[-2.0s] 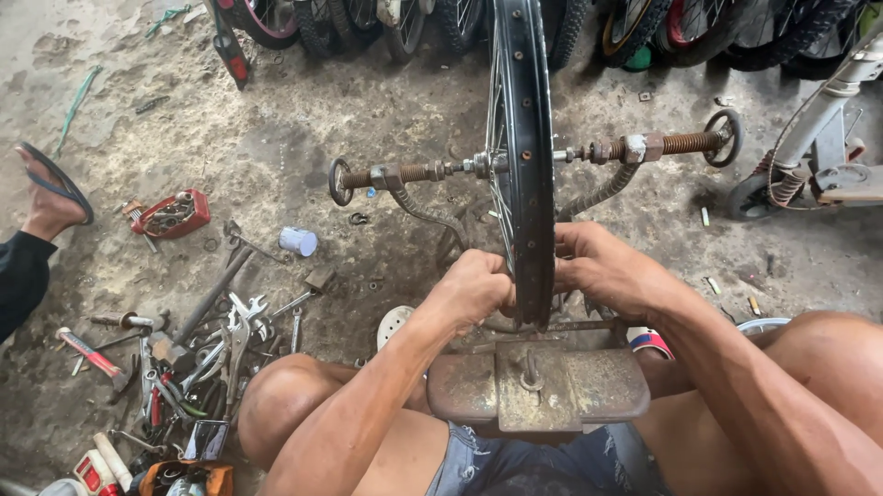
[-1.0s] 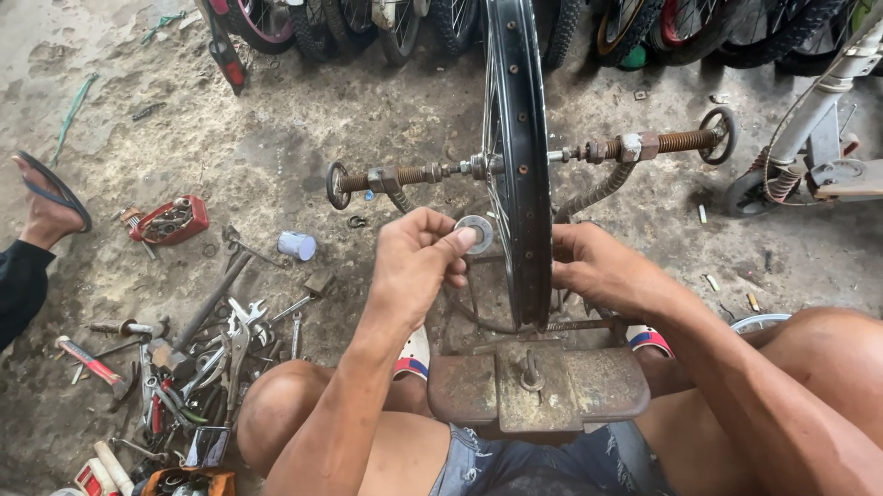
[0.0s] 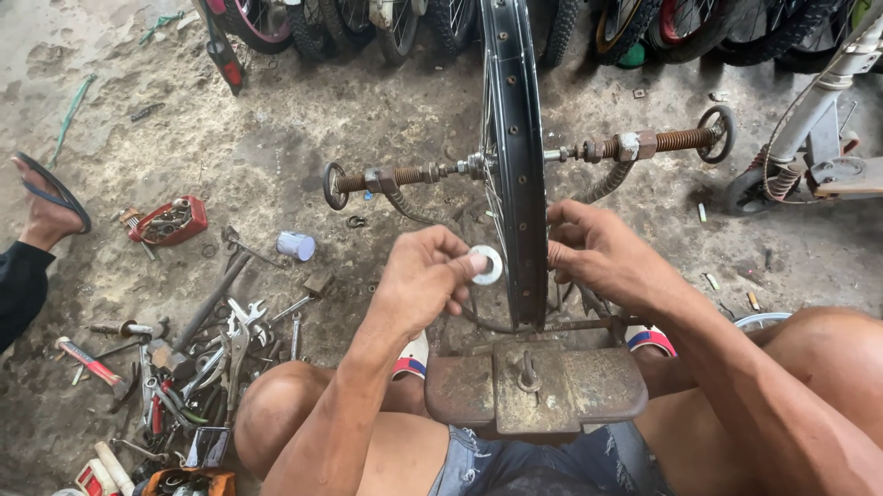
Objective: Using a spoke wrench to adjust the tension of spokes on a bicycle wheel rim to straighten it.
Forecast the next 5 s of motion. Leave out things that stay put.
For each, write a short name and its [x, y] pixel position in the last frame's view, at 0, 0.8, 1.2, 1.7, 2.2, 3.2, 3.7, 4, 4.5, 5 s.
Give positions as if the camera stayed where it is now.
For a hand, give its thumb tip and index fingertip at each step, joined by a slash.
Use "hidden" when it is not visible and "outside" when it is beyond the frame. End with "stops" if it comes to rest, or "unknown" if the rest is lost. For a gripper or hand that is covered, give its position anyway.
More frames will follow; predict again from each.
round silver spoke wrench: [484, 265] [499, 293] [509, 294] hidden hidden hidden [509, 290] hidden hidden hidden
left hand: [480, 258]/[472, 263] [498, 288]/[487, 289] [510, 296]/[507, 298] [515, 298]/[522, 307] [516, 295]/[508, 304] [510, 293]/[504, 296] [516, 288]/[518, 301] [523, 298]/[513, 296] [535, 291]/[525, 303] [516, 287]/[504, 292]
right hand: [535, 243]/[529, 238] [521, 272]/[509, 262] [530, 268]/[516, 263] [529, 277]/[508, 254] [533, 275]/[510, 253] [529, 277]/[510, 255] [529, 277]/[514, 261] [528, 281]/[511, 263] [530, 283]/[507, 256] [527, 282]/[503, 253]

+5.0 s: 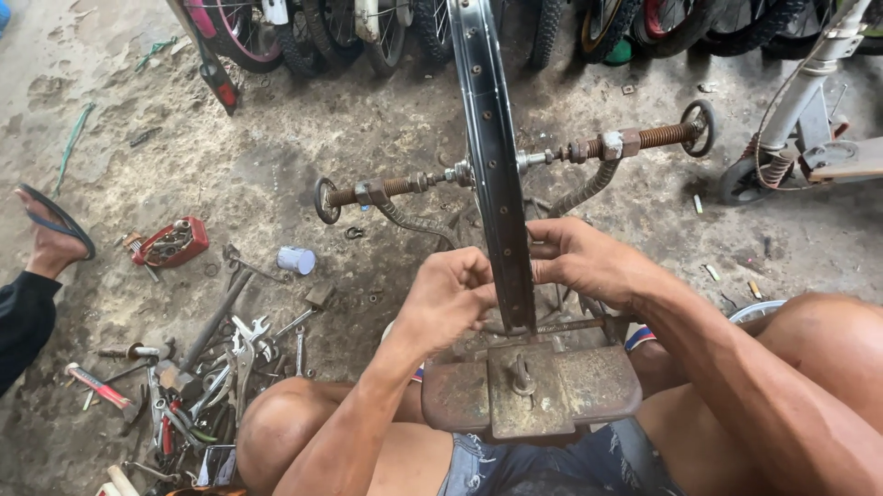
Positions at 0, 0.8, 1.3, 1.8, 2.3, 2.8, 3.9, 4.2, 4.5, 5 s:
left hand: [507, 286]/[495, 292] [502, 304]/[510, 305] [509, 293]/[508, 301] [502, 290]/[503, 288] [499, 293]/[496, 295] [500, 293]/[504, 290] [512, 290]/[512, 301] [519, 289]/[511, 302] [513, 295]/[512, 300] [510, 301]/[507, 306]
right hand: [516, 280]/[493, 252] [519, 277]/[497, 256] [522, 278]/[498, 254] [518, 271]/[498, 252] [517, 274]/[498, 255] [521, 273]/[499, 250] [523, 269]/[513, 250] [532, 279]/[507, 251] [521, 276]/[500, 246] [524, 279]/[499, 247]

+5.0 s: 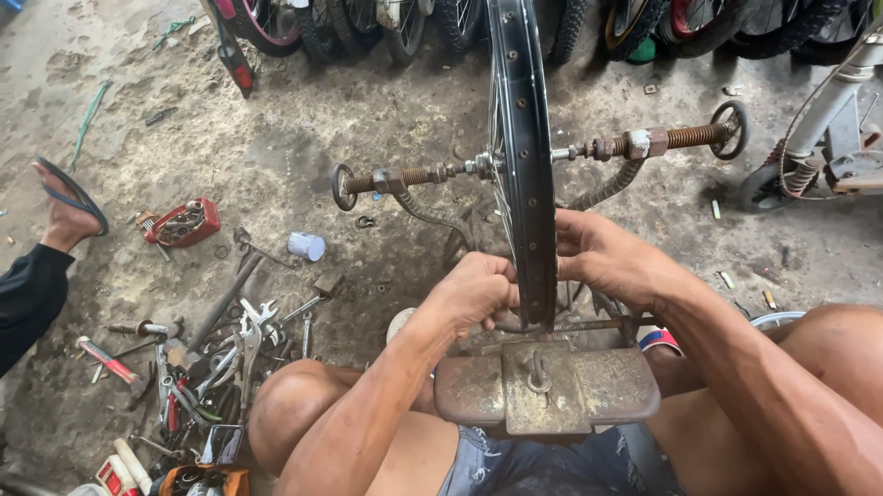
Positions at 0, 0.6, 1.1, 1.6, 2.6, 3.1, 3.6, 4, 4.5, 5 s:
round silver spoke wrench: hidden hidden [514, 294] hidden hidden hidden [499, 254] [469, 236] [463, 230] [458, 225]
left hand: [522, 296]/[518, 301] [539, 289]/[522, 304] [517, 295]/[516, 296] [520, 296]/[520, 306] [535, 290]/[520, 307] [541, 286]/[524, 309] [498, 252]/[493, 256] [470, 231]/[460, 238] [464, 226]/[455, 232] [459, 223]/[447, 228]
right hand: [539, 274]/[514, 240] [523, 279]/[510, 257] [536, 281]/[518, 258] [536, 285]/[517, 256] [535, 284]/[510, 254] [536, 288]/[515, 263] [535, 284]/[517, 267] [541, 280]/[530, 259] [548, 212]/[546, 227] [548, 294]/[566, 286]

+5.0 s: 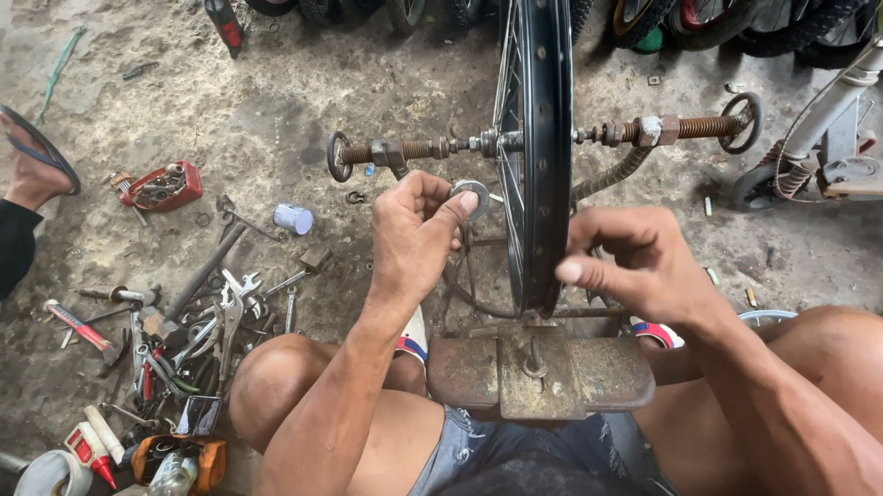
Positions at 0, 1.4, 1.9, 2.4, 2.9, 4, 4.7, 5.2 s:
round silver spoke wrench: [469, 197] hidden hidden hidden hidden [511, 229] [438, 207] [340, 170]
left hand: [471, 195]/[457, 200] [458, 258]/[459, 245] [458, 267]/[458, 254] [453, 263]/[457, 256] [453, 262]/[454, 256] [497, 240]/[500, 231] [432, 209]/[424, 214] [336, 182]/[321, 168]
right hand: [560, 273]/[578, 265] [572, 281]/[565, 236] [574, 279]/[573, 243] [568, 278]/[565, 235] [572, 276]/[566, 235] [571, 287]/[554, 240] [554, 129]/[568, 44] [597, 185]/[555, 127]

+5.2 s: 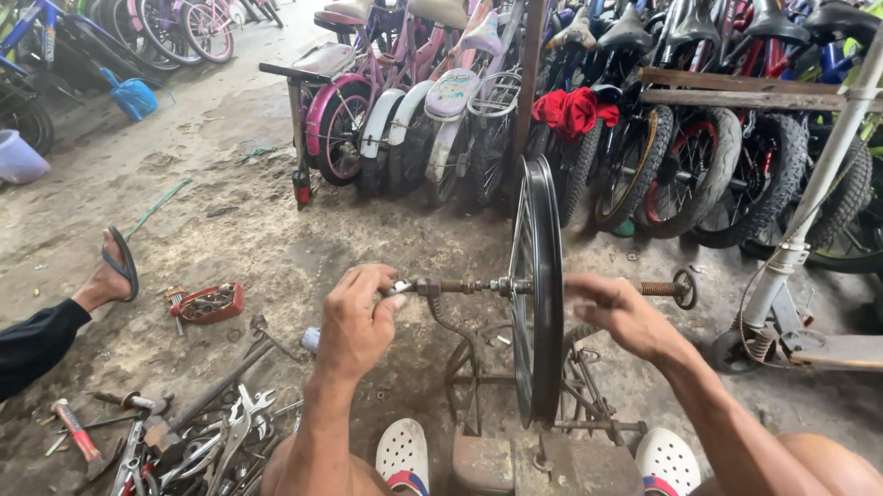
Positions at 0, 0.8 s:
round silver spoke wrench: [400, 287] [343, 267]
left hand: [395, 295]/[388, 284] [353, 272]/[338, 271]
right hand: [583, 319]/[550, 275] [613, 304]/[607, 289]

